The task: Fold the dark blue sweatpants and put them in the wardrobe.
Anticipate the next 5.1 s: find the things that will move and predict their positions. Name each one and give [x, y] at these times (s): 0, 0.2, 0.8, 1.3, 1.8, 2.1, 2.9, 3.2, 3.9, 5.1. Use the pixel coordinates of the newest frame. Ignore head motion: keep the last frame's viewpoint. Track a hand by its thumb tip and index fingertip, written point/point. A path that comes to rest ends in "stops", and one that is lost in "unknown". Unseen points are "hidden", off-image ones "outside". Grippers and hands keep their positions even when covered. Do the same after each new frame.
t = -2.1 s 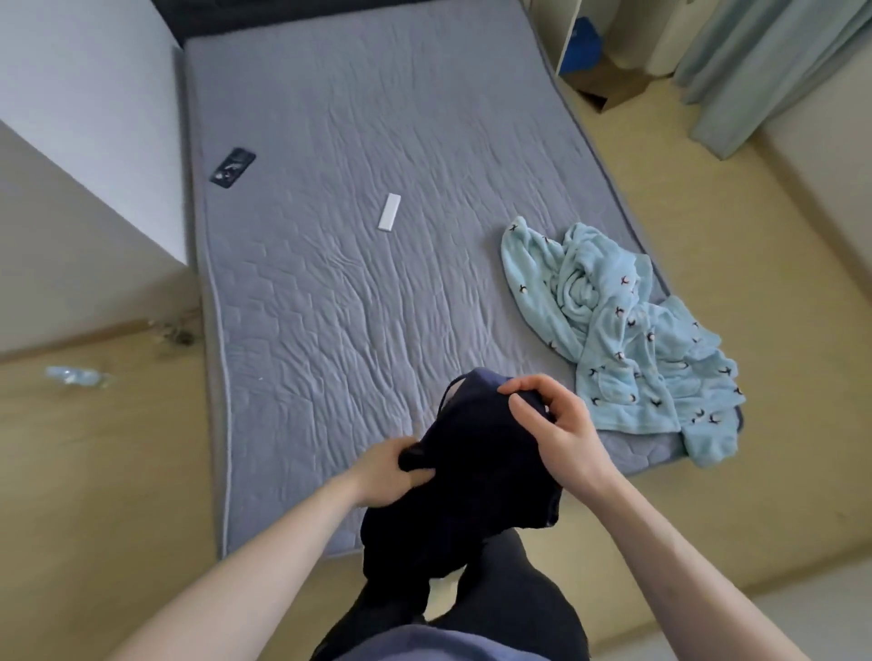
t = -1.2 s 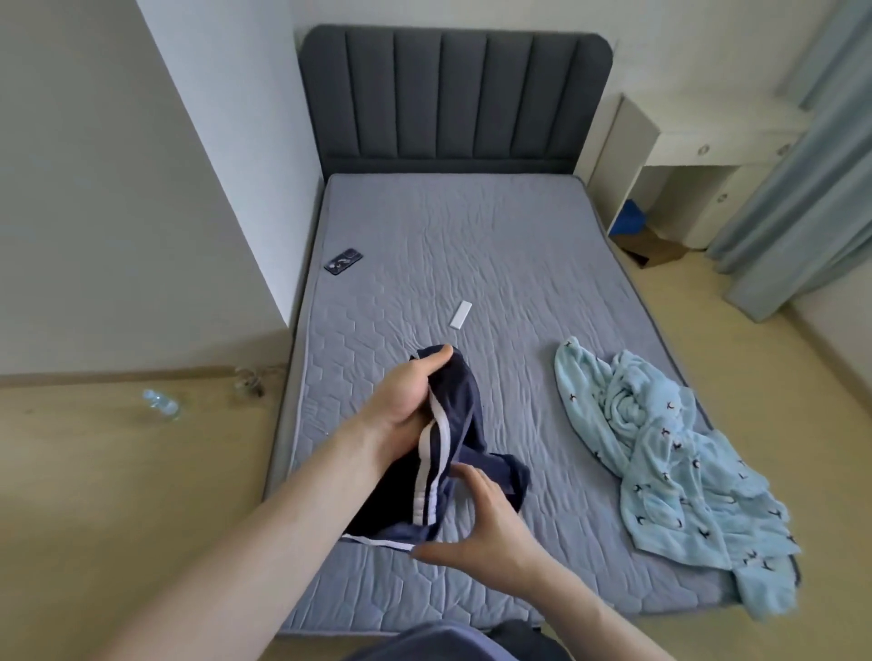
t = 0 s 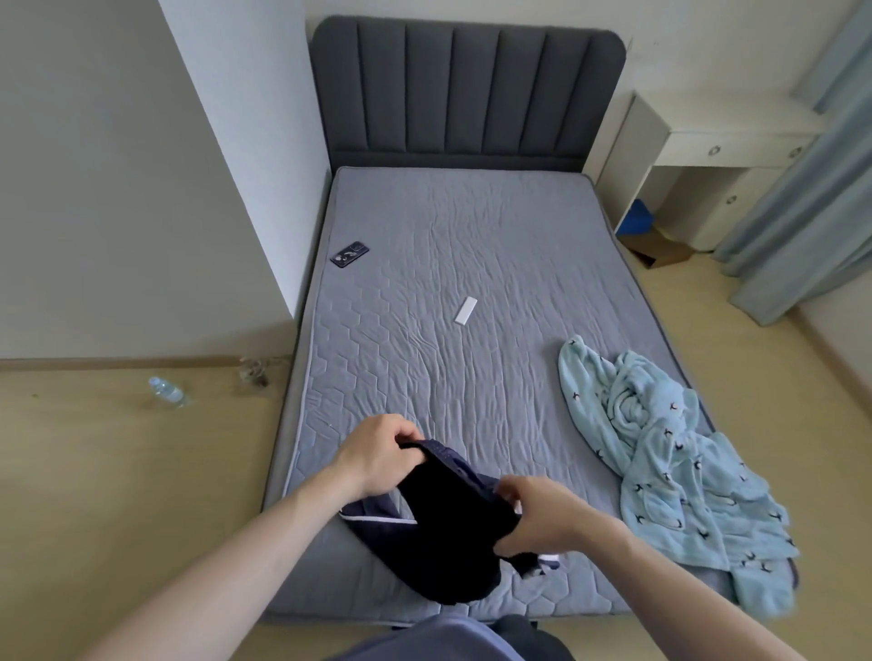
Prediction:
dark blue sweatpants: [443, 521] [440, 515] [463, 489] [477, 284] [513, 63] [492, 250] [456, 476] [457, 487] [468, 481] [475, 463]
left hand: [417, 452]/[412, 458] [442, 441]/[410, 456] [419, 439]/[409, 436] [424, 154]/[413, 158] outside [422, 243]/[420, 237] [419, 573]/[426, 567] [421, 601]/[428, 583] [461, 551]/[444, 519] [440, 462]/[442, 453]
right hand: [498, 549]/[500, 510] [483, 560]/[484, 520] [541, 461]/[534, 470] [584, 204]/[573, 210] outside [579, 252]/[560, 245] [526, 570]/[508, 561] [519, 601]/[511, 591] [524, 548]/[519, 539] [482, 465]/[488, 459]

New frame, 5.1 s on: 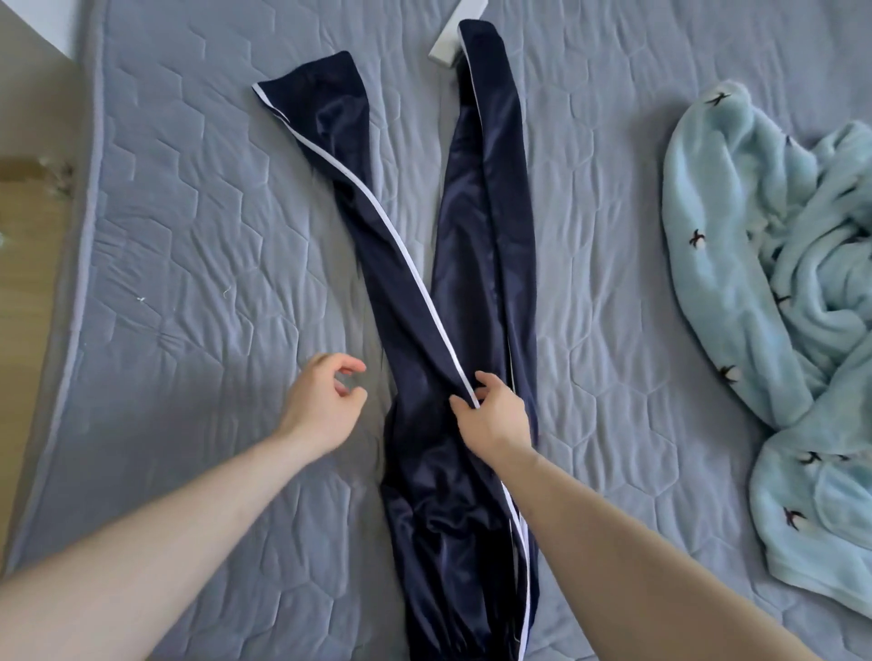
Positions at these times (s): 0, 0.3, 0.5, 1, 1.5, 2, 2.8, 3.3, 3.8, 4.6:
dark blue sweatpants: [443, 388] [462, 354] [466, 337] [460, 307] [452, 251] [463, 261] [463, 258] [465, 302] [473, 354] [477, 387]
left hand: [355, 392]/[364, 373] [352, 328]/[324, 295] [368, 303]/[303, 258] [411, 291]/[292, 254] [405, 294]/[291, 251] [407, 292]/[291, 249] [408, 295]/[294, 252] [406, 300]/[299, 254] [391, 435]/[372, 417] [429, 631]/[424, 610]
right hand: [454, 397]/[474, 376] [513, 370]/[513, 384] [531, 390]/[541, 387] [395, 224]/[416, 185] [515, 106]/[507, 135] [461, 123]/[482, 51] [481, 195]/[515, 175] [507, 248]/[514, 256] [512, 421]/[526, 427] [509, 622]/[509, 612]

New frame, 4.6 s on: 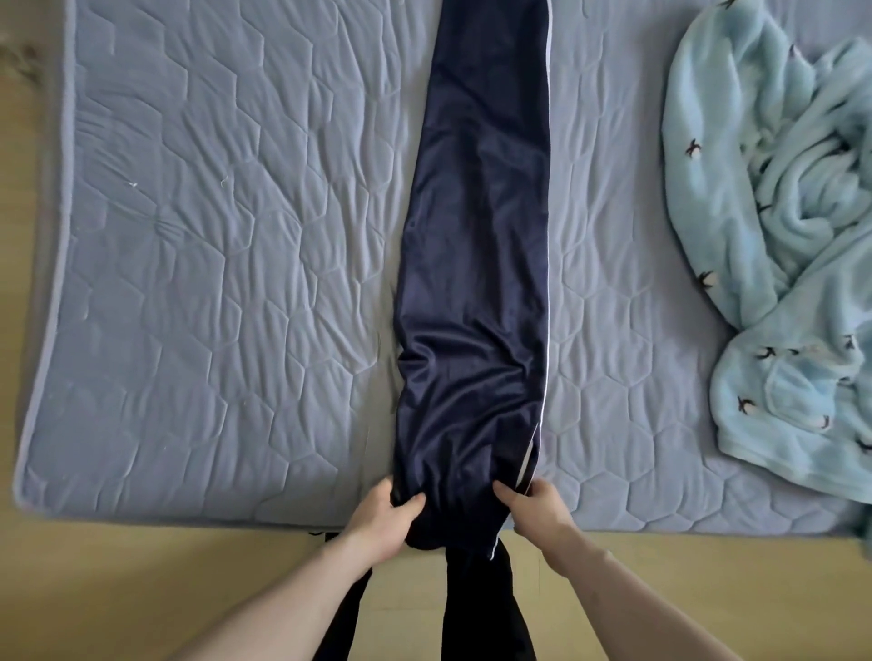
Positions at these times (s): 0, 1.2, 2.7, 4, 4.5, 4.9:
dark blue sweatpants: [474, 286] [478, 206] [449, 392] [471, 244] [470, 255] [473, 271]
left hand: [425, 491]/[419, 478] [423, 280]/[396, 271] [368, 562]/[340, 495] [432, 157]/[414, 113] [473, 202]/[465, 152] [409, 244]/[414, 254]
right hand: [494, 486]/[494, 481] [525, 302]/[556, 296] [500, 578]/[496, 582] [529, 183]/[564, 182] [476, 310]/[503, 336] [562, 293]/[562, 290]

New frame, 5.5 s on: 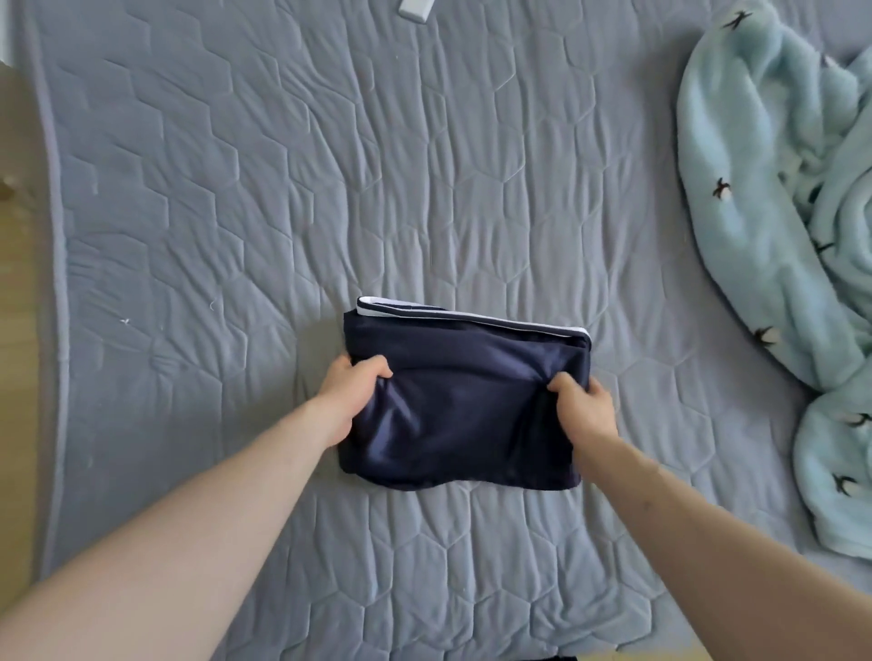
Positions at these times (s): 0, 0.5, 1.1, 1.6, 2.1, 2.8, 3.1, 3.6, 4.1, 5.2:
dark blue sweatpants: [463, 398] [443, 424] [322, 658] hidden hidden hidden hidden hidden hidden hidden
left hand: [389, 371]/[381, 365] [402, 409]/[334, 353] [260, 576]/[240, 475] unknown
right hand: [554, 386]/[554, 385] [488, 398]/[555, 360] [480, 558]/[505, 509] unknown

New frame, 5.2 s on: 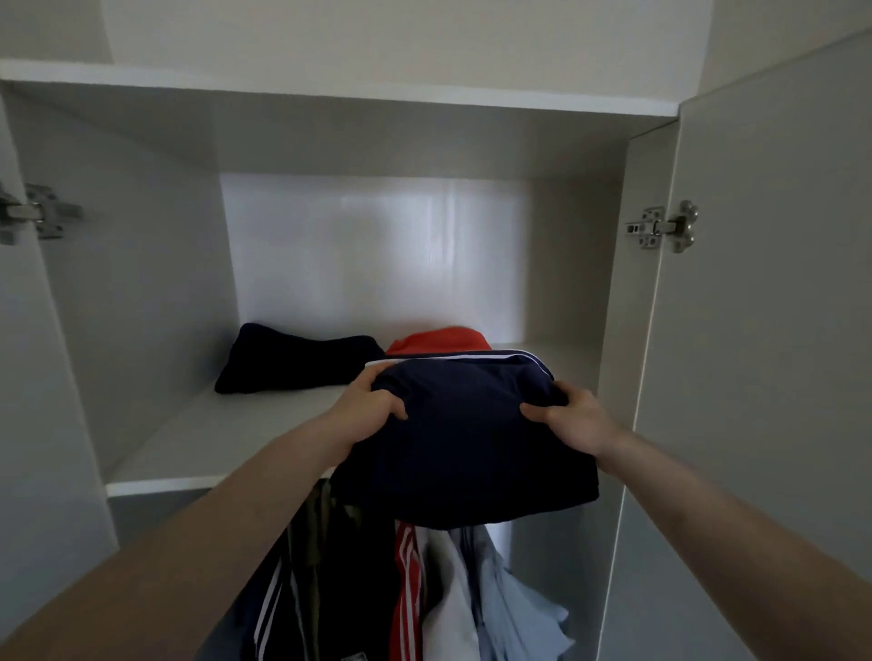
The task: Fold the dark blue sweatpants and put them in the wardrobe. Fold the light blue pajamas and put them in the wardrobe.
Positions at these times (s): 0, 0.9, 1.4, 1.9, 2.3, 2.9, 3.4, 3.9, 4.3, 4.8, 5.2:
dark blue sweatpants: [466, 436] [512, 384] [517, 377] [543, 360] [550, 350] [537, 342] [528, 342] [528, 342] [528, 342] hidden hidden
left hand: [400, 417]/[408, 368] [473, 369]/[476, 366] [434, 382]/[430, 361] [432, 381]/[429, 360] [432, 381]/[427, 360] [431, 384]/[428, 360] [432, 383]/[429, 361] [432, 391]/[444, 365] [570, 552]/[602, 510] unknown
right hand: [521, 411]/[533, 395] [485, 390]/[515, 378] [508, 386]/[536, 374] [537, 369]/[557, 361] [540, 357]/[559, 352] [531, 350]/[541, 348] [512, 377]/[527, 361] [484, 419]/[508, 393] [677, 595]/[711, 540] unknown

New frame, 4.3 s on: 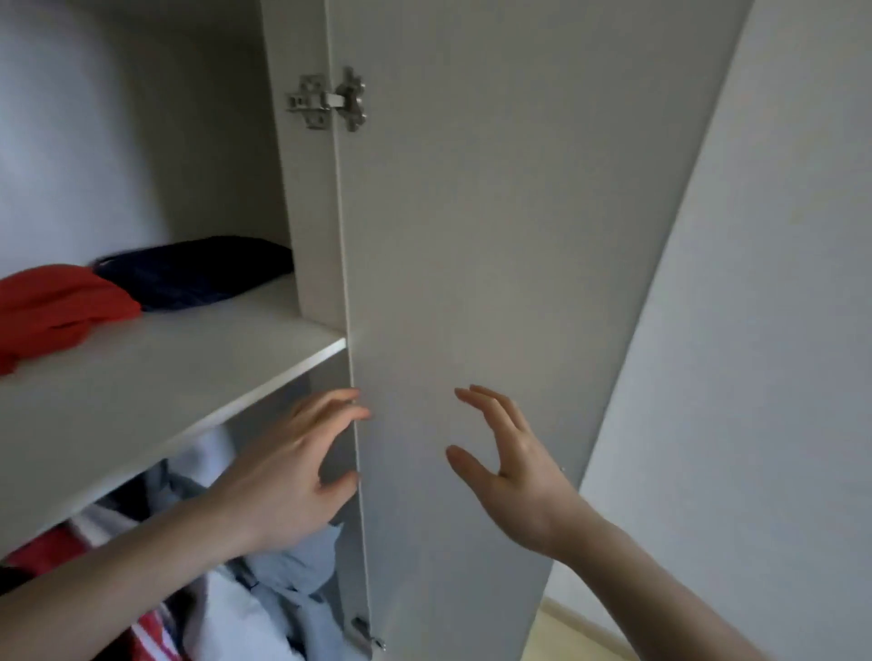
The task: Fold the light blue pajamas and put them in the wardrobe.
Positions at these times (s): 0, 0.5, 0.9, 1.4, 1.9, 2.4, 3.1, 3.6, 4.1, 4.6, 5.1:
left hand: [358, 468]/[372, 413] outside unknown
right hand: [452, 445]/[457, 389] outside unknown

